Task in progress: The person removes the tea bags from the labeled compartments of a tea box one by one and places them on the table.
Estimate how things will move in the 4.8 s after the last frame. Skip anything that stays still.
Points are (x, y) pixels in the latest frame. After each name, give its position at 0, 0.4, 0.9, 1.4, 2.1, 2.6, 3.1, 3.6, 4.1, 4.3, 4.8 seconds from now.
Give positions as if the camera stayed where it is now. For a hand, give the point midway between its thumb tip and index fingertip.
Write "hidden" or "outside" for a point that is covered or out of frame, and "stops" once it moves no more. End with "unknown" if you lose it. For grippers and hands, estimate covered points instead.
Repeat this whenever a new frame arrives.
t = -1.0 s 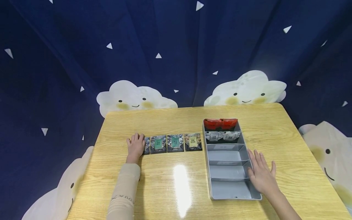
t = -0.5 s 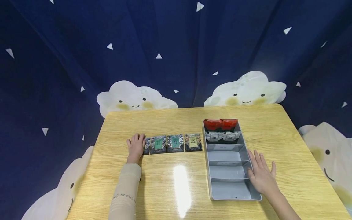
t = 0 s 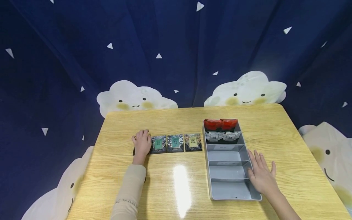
white and black tea bag: (214, 137) (214, 137) (214, 137) (214, 137) (214, 137) (220, 137) (224, 132) (210, 130) (198, 141) (197, 146) (198, 160)
left hand: (151, 132) (170, 128) (201, 128) (220, 131) (222, 135) (223, 135) (224, 128) (208, 125) (196, 135) (195, 140) (199, 151)

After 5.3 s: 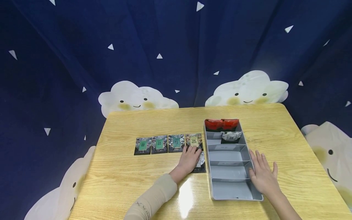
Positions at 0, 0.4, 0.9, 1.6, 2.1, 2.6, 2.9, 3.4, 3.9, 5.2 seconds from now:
white and black tea bag: (231, 137) (231, 137) (231, 137) (231, 137) (231, 137) (231, 137) (231, 137) (238, 139) (237, 138) (214, 137)
left hand: (201, 153) (202, 153) (200, 153) (211, 135) (227, 132) (235, 134) (237, 136) (237, 137) (237, 136) (212, 133)

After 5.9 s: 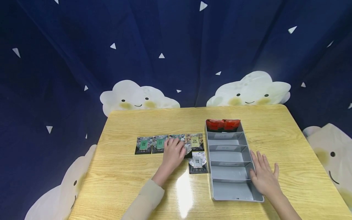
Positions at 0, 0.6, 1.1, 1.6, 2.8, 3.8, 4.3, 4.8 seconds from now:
white and black tea bag: (185, 150) (180, 161) (180, 164) (181, 164) (176, 162) stops
left hand: (185, 145) (180, 151) (181, 155) (181, 154) (201, 132) (218, 122) (221, 124) (222, 126)

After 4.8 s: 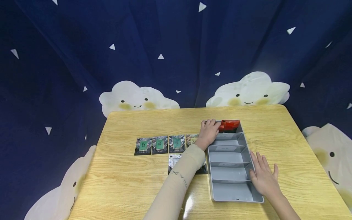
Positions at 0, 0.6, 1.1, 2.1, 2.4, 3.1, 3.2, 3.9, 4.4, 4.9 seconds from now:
red and black tea bag: (221, 127) (225, 124) (218, 125) (174, 145) (163, 151) (159, 165) (160, 166) (162, 164) (163, 164) (159, 164)
left hand: (221, 126) (226, 122) (218, 122) (175, 141) (165, 148) (163, 155) (163, 156) (165, 156) (164, 155) (166, 147)

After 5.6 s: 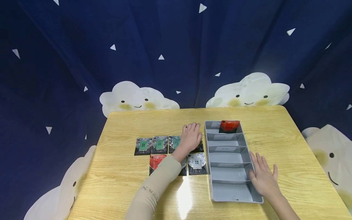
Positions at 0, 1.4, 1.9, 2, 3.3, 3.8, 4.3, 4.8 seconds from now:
red and black tea bag: (229, 126) (229, 126) (233, 128) (233, 129) (228, 128) (212, 133) (190, 141) (166, 148)
left hand: (202, 128) (231, 123) (233, 126) (233, 127) (226, 125) (210, 129) (187, 137) (164, 145)

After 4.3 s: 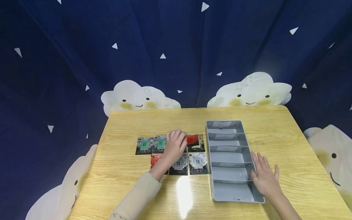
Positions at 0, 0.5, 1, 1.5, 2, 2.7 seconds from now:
red and black tea bag: (191, 141) (168, 148) (148, 157) (140, 164) (143, 165) hidden
left hand: (188, 137) (165, 145) (145, 152) (139, 155) (142, 156) unknown

